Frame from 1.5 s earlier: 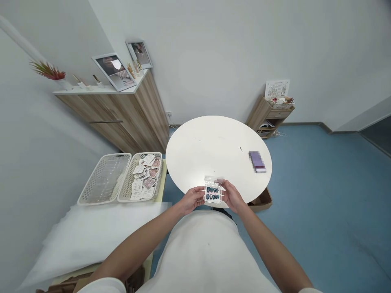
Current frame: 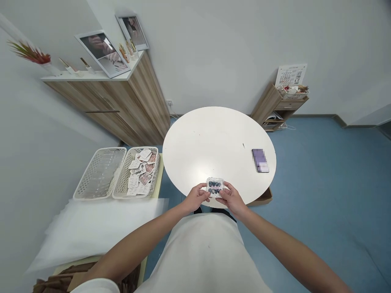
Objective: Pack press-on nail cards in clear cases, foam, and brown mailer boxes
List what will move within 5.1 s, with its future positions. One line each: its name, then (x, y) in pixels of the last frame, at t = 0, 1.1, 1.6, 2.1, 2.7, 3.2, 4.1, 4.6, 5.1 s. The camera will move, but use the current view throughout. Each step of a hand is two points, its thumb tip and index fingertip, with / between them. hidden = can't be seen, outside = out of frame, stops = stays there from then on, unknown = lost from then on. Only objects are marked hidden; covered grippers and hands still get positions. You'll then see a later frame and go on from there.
clear case with dark press-on nails: (214, 187) (200, 175) (176, 162) (174, 157) stops
left hand: (212, 193)/(211, 187) (197, 179)/(194, 173) (174, 166)/(170, 163) (172, 162)/(169, 158) (173, 163)/(168, 158) (176, 182)/(171, 177) (146, 236)/(143, 231) (133, 230)/(130, 228) unknown
right hand: (221, 190)/(220, 182) (204, 179)/(206, 169) (179, 168)/(183, 159) (176, 165)/(180, 154) (175, 166)/(182, 154) (190, 180)/(191, 169) (170, 215)/(166, 210) (142, 233)/(138, 221) (135, 231)/(126, 220)

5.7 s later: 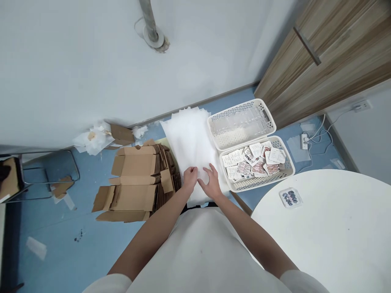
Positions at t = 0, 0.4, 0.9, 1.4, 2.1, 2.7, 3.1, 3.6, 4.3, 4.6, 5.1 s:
clear case with dark press-on nails: (290, 198) (290, 198) (290, 198) (290, 198) (290, 198) (290, 198) (290, 198) (290, 198) (294, 229) (296, 278) (286, 281)
white foam sheet: (199, 161) (199, 170) (228, 198) (282, 238) (279, 263) (283, 262) stops
left hand: (196, 168)/(198, 172) (193, 187)/(195, 192) (210, 224)/(211, 222) (252, 236)/(246, 208) (275, 262)/(278, 246) (274, 271)/(282, 263) (273, 272)/(282, 261) (283, 204)/(281, 189) (289, 230)/(288, 224) (287, 278)/(292, 277) (275, 285)/(281, 282)
right hand: (201, 180)/(203, 168) (202, 177)/(206, 171) (229, 218)/(228, 207) outside/(299, 292) outside outside/(300, 285) outside/(309, 292) (281, 228)/(289, 220) (281, 244)/(293, 238) outside/(293, 287) outside/(281, 290)

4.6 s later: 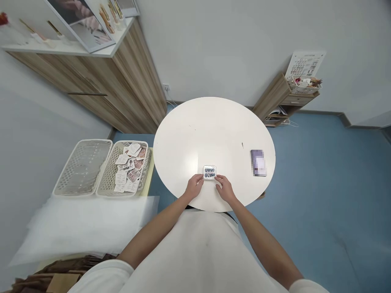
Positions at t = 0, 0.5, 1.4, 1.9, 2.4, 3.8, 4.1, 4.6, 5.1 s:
clear case with dark press-on nails: (210, 172) (215, 179) (214, 179) (213, 183) (214, 179) hidden hidden hidden hidden
white foam sheet: (213, 173) (213, 173) (213, 171) (212, 173) (212, 169) (210, 171) (209, 171) (206, 173) (204, 176)
left hand: (202, 179)/(205, 175) (210, 189)/(212, 183) (210, 191)/(214, 180) (208, 190)/(213, 185) (210, 183)/(212, 179) (212, 180)/(212, 177) (212, 181)/(212, 178) (209, 188)/(212, 185) (196, 192)/(189, 184)
right hand: (217, 185)/(213, 176) (225, 192)/(219, 185) (218, 186)/(213, 176) (217, 197)/(214, 183) (223, 181)/(218, 177) (224, 179)/(229, 172) (222, 177)/(223, 178) (213, 184)/(214, 184) (212, 188)/(212, 184)

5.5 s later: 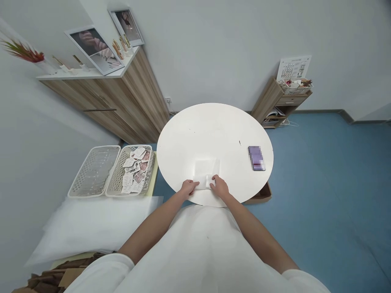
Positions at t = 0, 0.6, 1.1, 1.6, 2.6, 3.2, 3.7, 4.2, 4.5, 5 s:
clear case with dark press-on nails: hidden hidden hidden hidden (210, 180) (210, 178) (208, 179) (177, 165) (168, 157) (168, 157)
white foam sheet: (206, 176) (210, 173) (211, 175) (212, 174) (210, 180) (210, 178) (208, 179) (177, 165) (168, 157) (168, 157)
left hand: (199, 183)/(195, 184) (210, 183)/(208, 187) (213, 193)/(214, 190) (211, 187)/(214, 177) (206, 184)/(206, 180) (206, 184)/(205, 178) (204, 185)/(202, 179) (175, 175)/(171, 168) (165, 168)/(163, 159) (166, 167)/(161, 159)
right hand: (212, 185)/(213, 181) (212, 186)/(211, 183) (215, 183)/(215, 179) (214, 192)/(214, 178) (215, 178)/(213, 181) (215, 192)/(212, 182) (211, 189)/(211, 180) (179, 173)/(182, 165) (168, 167)/(173, 158) (168, 167)/(172, 157)

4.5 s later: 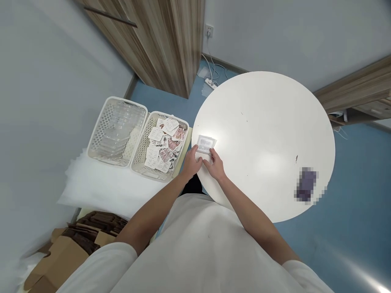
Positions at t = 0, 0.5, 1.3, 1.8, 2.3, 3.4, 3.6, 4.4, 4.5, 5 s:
brown cardboard mailer box: (55, 265) (55, 265) (55, 265) (55, 265) (55, 265) (80, 264) (73, 273) (135, 234) (152, 223) (236, 180)
left hand: (200, 158)/(198, 145) (201, 157)/(197, 144) (204, 205)/(201, 196) (176, 241)/(173, 229) outside outside outside outside/(150, 286) outside/(156, 282) (226, 217)/(206, 204)
right hand: (205, 161)/(210, 148) (205, 161)/(211, 148) (229, 209)/(224, 197) (191, 233)/(188, 223) outside outside outside (160, 271)/(145, 253) (186, 261)/(173, 243) (285, 221)/(289, 204)

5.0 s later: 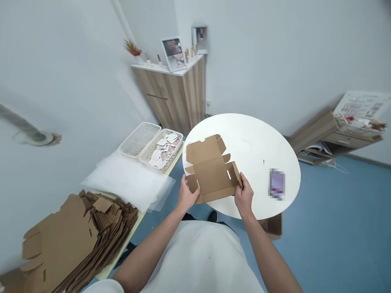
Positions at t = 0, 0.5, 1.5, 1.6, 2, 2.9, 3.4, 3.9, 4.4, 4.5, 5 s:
brown cardboard mailer box: (211, 169) (225, 178) (230, 173) (230, 173) (230, 170) (218, 180) stops
left hand: (197, 189)/(182, 174) (206, 178)/(209, 174) (215, 193)/(221, 185) (216, 191)/(222, 183) (220, 187)/(225, 167) (197, 189)/(197, 171) (204, 184)/(204, 179) (199, 184)/(200, 181) (199, 199)/(207, 174) (199, 199)/(207, 174) (203, 200)/(208, 175)
right hand: (239, 186)/(241, 173) (249, 194)/(248, 190) (248, 168)/(250, 168) (246, 167)/(247, 166) (245, 169)/(243, 170) (222, 204)/(228, 182) (217, 204)/(224, 183) unknown

